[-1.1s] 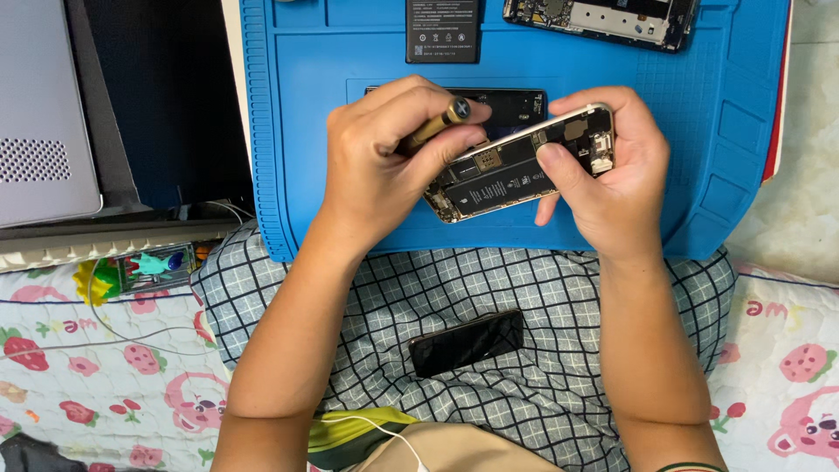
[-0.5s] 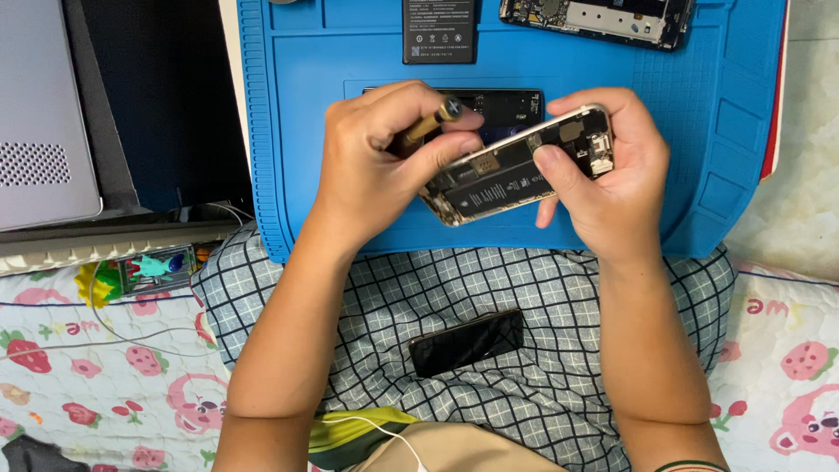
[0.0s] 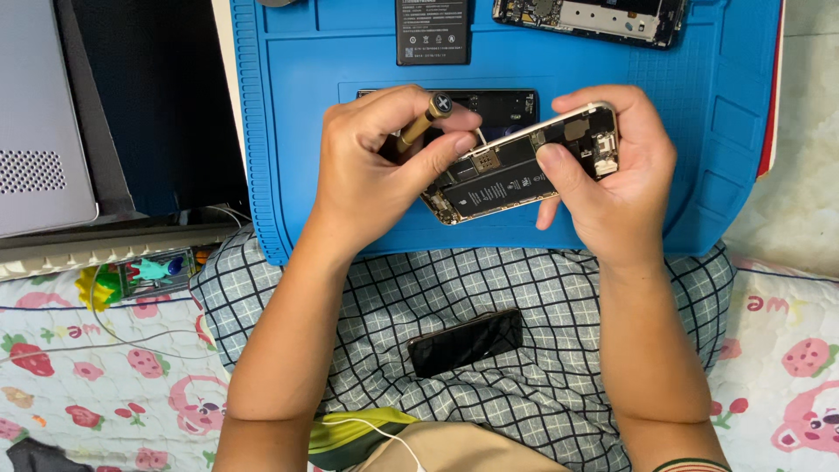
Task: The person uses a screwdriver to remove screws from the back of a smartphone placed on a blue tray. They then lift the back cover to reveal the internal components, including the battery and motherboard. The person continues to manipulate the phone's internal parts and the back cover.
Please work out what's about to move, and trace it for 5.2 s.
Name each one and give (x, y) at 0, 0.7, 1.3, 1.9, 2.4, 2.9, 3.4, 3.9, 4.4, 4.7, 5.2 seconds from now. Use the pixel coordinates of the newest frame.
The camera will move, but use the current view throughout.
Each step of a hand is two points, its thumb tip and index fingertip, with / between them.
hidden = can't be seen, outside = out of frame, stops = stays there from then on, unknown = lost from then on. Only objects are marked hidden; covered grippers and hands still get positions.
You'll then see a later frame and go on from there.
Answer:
opened iPhone with exposed battery: (522, 165) (523, 169) (533, 160) (535, 148) (480, 143) (473, 144) (597, 45) outside outside outside outside
gold precision screwdriver: (421, 123) (430, 140) (433, 142) (423, 126) (362, 81) (359, 80) (354, 73) (376, 88) (367, 87) (338, 74) (312, 62)
left hand: (474, 139)/(436, 155) (477, 152)/(470, 142) (472, 154)/(476, 146) (458, 132)/(467, 128) (404, 79)/(413, 66) (408, 80)/(409, 69) (382, 62)/(396, 56) (403, 80)/(412, 81) (394, 80)/(404, 77) (365, 65)/(374, 65) (338, 53)/(351, 55)
right hand: (544, 148)/(562, 121) (544, 150)/(560, 119) (560, 139)/(575, 110) (572, 129)/(591, 96) (516, 157)/(531, 118) (464, 191)/(501, 105) (571, 98)/(634, 3) (617, 34)/outside (575, 58)/outside (563, 62)/outside (478, 59)/outside

